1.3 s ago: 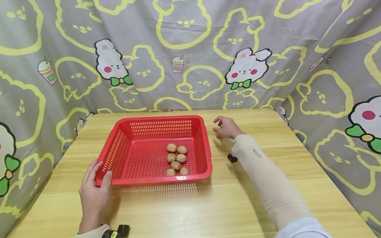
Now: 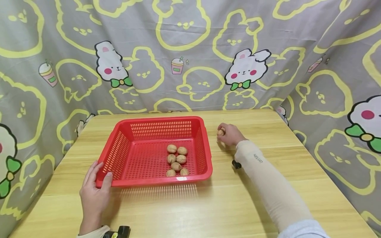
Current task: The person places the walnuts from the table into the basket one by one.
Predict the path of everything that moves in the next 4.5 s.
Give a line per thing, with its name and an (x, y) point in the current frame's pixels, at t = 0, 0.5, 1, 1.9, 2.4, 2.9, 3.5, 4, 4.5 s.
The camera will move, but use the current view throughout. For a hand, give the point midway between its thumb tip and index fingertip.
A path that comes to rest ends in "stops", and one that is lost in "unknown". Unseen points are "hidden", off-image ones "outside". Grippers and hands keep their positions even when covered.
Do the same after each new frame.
light brown walnut: (221, 132) (219, 123) (211, 116) (183, 110) (176, 116) (177, 134) (178, 142) stops
right hand: (219, 134) (216, 125) (210, 117) (181, 112) (173, 119) (176, 134) (177, 143) (174, 142) (171, 129)

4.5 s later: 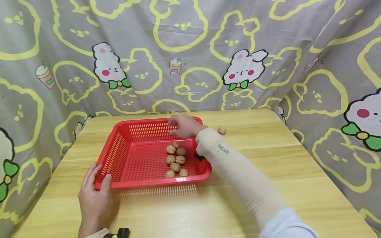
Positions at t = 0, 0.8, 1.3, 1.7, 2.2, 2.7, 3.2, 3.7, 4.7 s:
light brown walnut: (222, 130) (222, 130) (222, 130) (222, 131) (225, 130) (223, 127) (218, 120) (209, 114) (175, 120)
right hand: (170, 130) (209, 116) (222, 125) (222, 130) (224, 130) (222, 127) (215, 120) (205, 114) (172, 120)

